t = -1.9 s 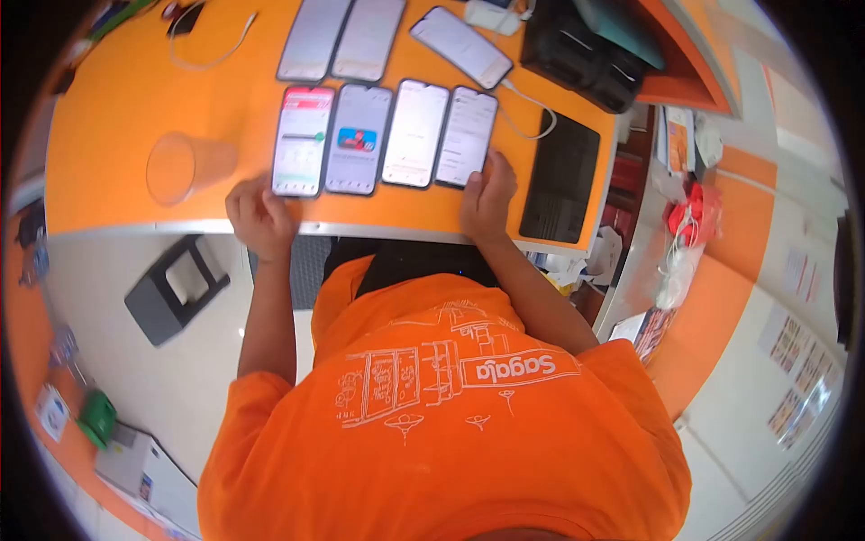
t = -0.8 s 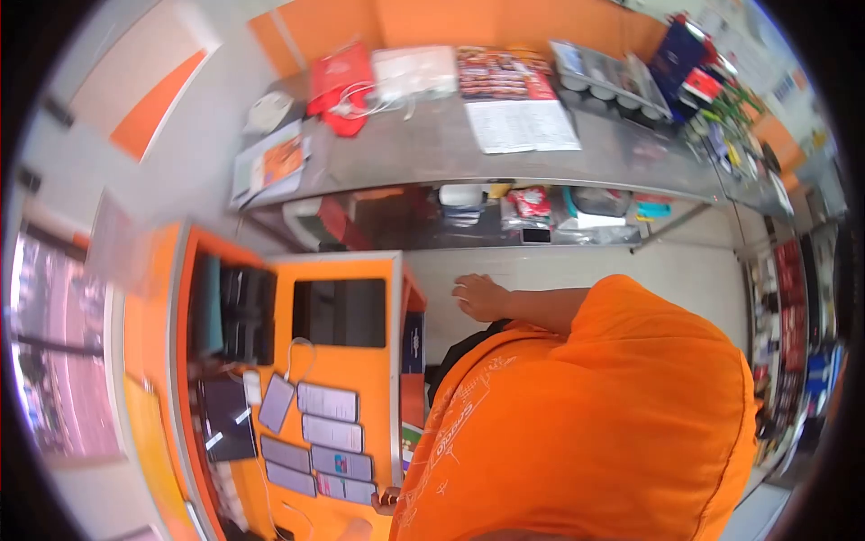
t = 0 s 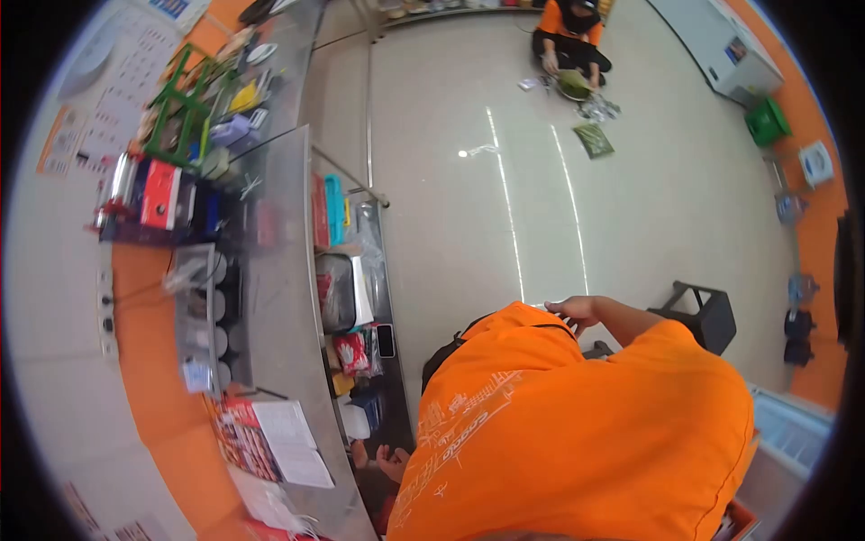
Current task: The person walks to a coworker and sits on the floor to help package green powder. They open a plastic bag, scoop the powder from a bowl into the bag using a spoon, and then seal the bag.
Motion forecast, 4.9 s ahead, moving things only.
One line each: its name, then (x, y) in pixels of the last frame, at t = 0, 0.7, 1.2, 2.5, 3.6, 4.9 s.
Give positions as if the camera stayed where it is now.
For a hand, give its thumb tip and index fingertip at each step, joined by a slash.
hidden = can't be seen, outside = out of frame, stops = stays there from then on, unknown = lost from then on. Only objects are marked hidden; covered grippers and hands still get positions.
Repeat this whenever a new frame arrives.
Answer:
crumpled clear thin plastic bag or glove: (476, 150) (476, 150) (476, 150) hidden hidden (573, 110)
left hand: (393, 445)/(377, 442) (336, 246)/(338, 241) (406, 169)/(404, 177) (498, 126)/(496, 129) (499, 107)/(497, 110) (578, 89)/(574, 88)
right hand: (546, 305)/(547, 319) (523, 268)/(521, 270) (567, 181)/(571, 181) (572, 131)/(574, 134) (574, 116)/(574, 119) (581, 97)/(579, 97)

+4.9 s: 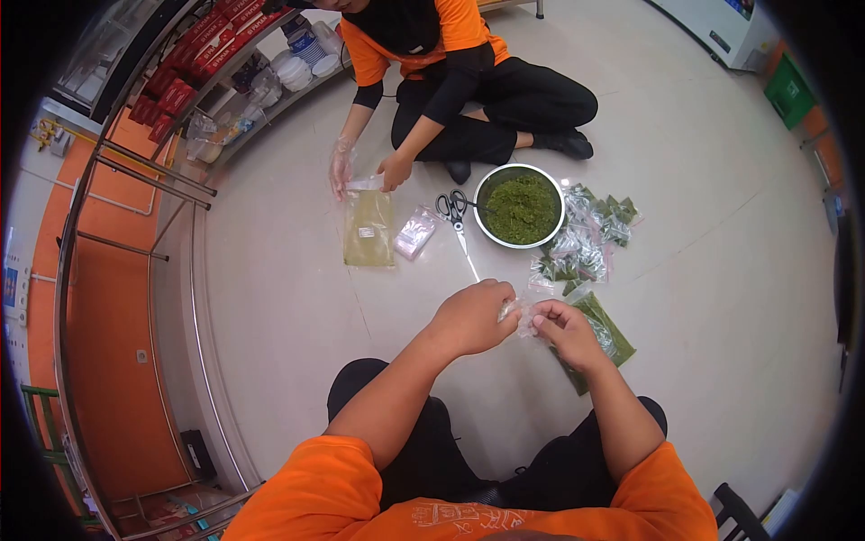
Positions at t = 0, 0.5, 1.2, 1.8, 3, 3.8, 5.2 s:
crumpled clear thin plastic bag or glove: (523, 315) (533, 307) (543, 295) (537, 314) (546, 313) (532, 308) (532, 297)
left hand: (515, 315)/(505, 299) (521, 318)/(514, 295) (515, 306)/(510, 294) (530, 325)/(529, 310) (536, 307)/(535, 301) (532, 294)/(527, 297) (524, 277)/(529, 281)
right hand: (535, 320)/(530, 313) (550, 305)/(545, 303) (568, 290)/(567, 290) (551, 312)/(548, 310) (542, 313)/(530, 309) (559, 304)/(553, 288) (567, 291)/(562, 286)

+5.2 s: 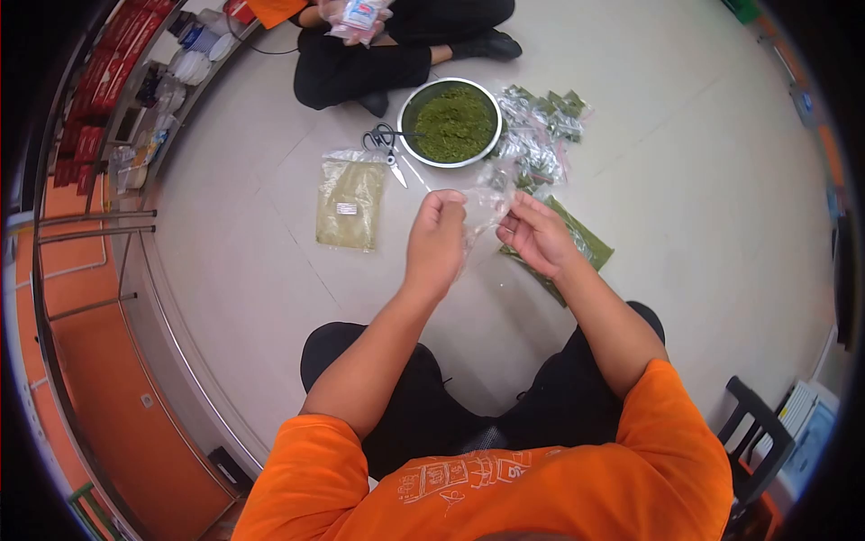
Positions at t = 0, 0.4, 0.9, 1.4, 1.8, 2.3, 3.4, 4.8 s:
crumpled clear thin plastic bag or glove: (482, 216) (490, 208) (481, 199) (496, 189) (439, 194) (452, 189) (451, 203) (509, 231)
left hand: (456, 200)/(465, 203) (457, 200)/(463, 203) (433, 190)/(447, 193) (426, 179)/(437, 185) (359, 161)/(365, 164) (363, 168)/(371, 174) (392, 189)/(384, 184) (525, 282)/(503, 292)
right hand: (515, 203)/(509, 198) (515, 196)/(503, 189) (512, 220)/(494, 205) (545, 195)/(546, 176) (547, 176)/(530, 171) (545, 170)/(540, 177) (530, 194)/(529, 183) (514, 197)/(524, 198)

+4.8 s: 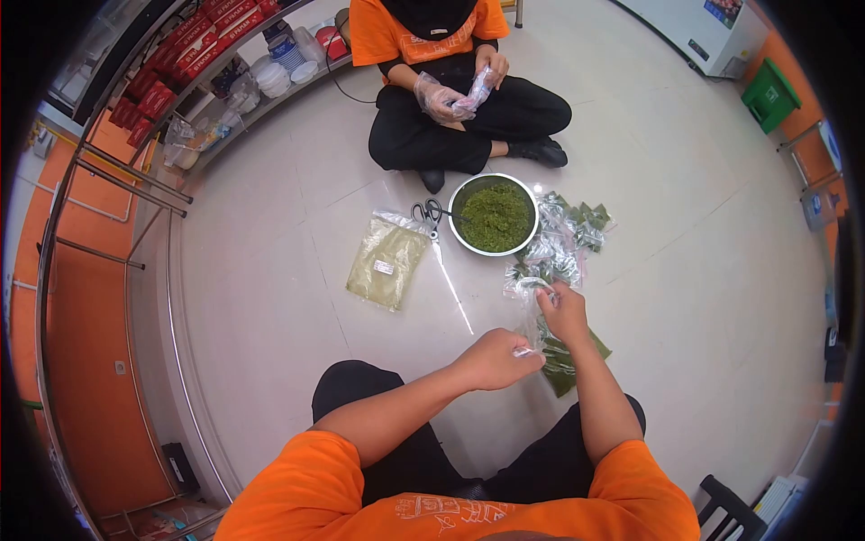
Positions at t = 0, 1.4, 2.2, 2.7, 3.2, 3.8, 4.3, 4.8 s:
crumpled clear thin plastic bag or glove: (532, 319) (486, 322) (508, 375) (511, 374) (516, 373) (515, 356) (503, 328) (522, 330)
large plastic bag full of green paste: (565, 354) (565, 354) (544, 354) (543, 355) (540, 372) (520, 343) (518, 336) (518, 336)
left hand: (542, 360)/(520, 366) (462, 260)/(469, 263) (506, 376)/(496, 365) (508, 375)/(497, 364) (508, 376)/(498, 367) (512, 361)/(507, 354) (495, 272)/(506, 282) (517, 332)/(506, 317)
right hand: (540, 292)/(547, 294) (518, 323)/(516, 322) (547, 337)/(556, 322) (545, 332)/(550, 325) (538, 366)/(548, 347) (529, 338)/(535, 320) (506, 341)/(502, 343) (524, 318)/(524, 315)

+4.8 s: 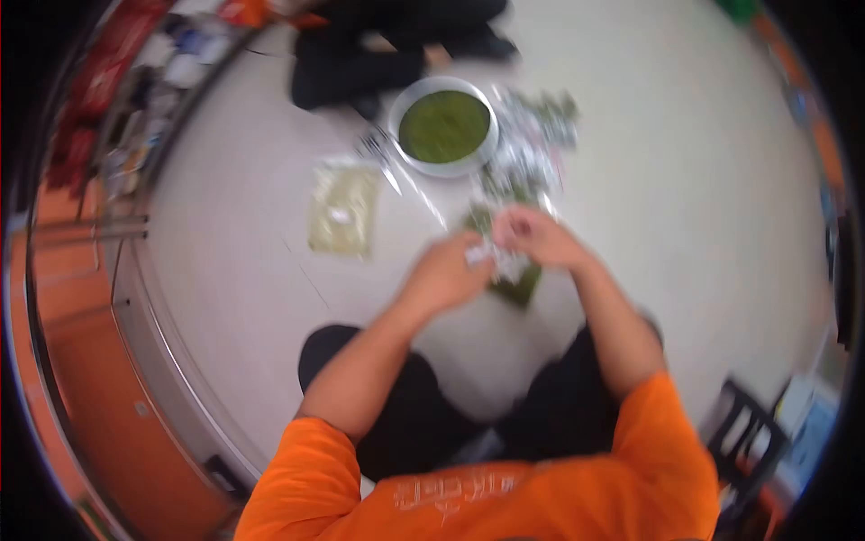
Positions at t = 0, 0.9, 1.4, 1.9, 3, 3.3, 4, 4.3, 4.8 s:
crumpled clear thin plastic bag or glove: (497, 257) (489, 308) (486, 309) hidden (486, 272) (486, 277) stops
large plastic bag full of green paste: (506, 257) (506, 257) (488, 255) (487, 258) (496, 258) stops
left hand: (491, 261)/(476, 244) (481, 314)/(470, 311) (481, 319)/(468, 314) (493, 336)/(480, 330) (473, 291)/(469, 283) (474, 293)/(471, 283) (474, 302)/(470, 287) stops
right hand: (497, 241)/(497, 238) (495, 296)/(496, 280) (495, 286)/(504, 272) (513, 272)/(516, 251) (495, 271)/(482, 261) (494, 269)/(484, 264) (495, 276)/(484, 269) stops

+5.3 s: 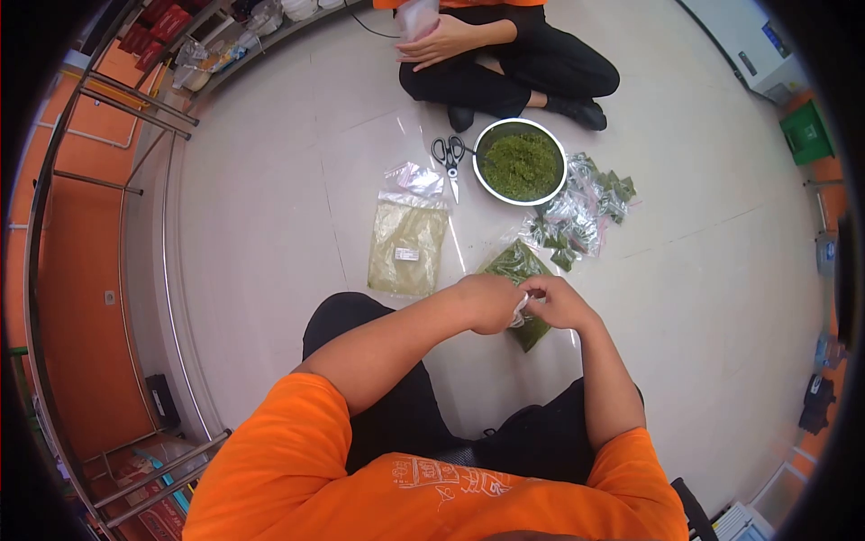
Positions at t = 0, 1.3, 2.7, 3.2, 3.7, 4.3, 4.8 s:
crumpled clear thin plastic bag or glove: (520, 308) (547, 291) (543, 263) (542, 270) (543, 277) (543, 286) (540, 259)
left hand: (507, 319)/(506, 307) (550, 319)/(532, 308) (552, 271)/(545, 266) (551, 277)/(545, 274) (555, 285)/(547, 282) (557, 290)/(548, 291) (544, 246)/(552, 241)
right hand: (527, 302)/(520, 294) (549, 268)/(552, 268) (559, 263)/(550, 262) (548, 264)/(542, 263) (547, 262)/(543, 260) (544, 267)/(541, 266) (564, 261)/(548, 252)

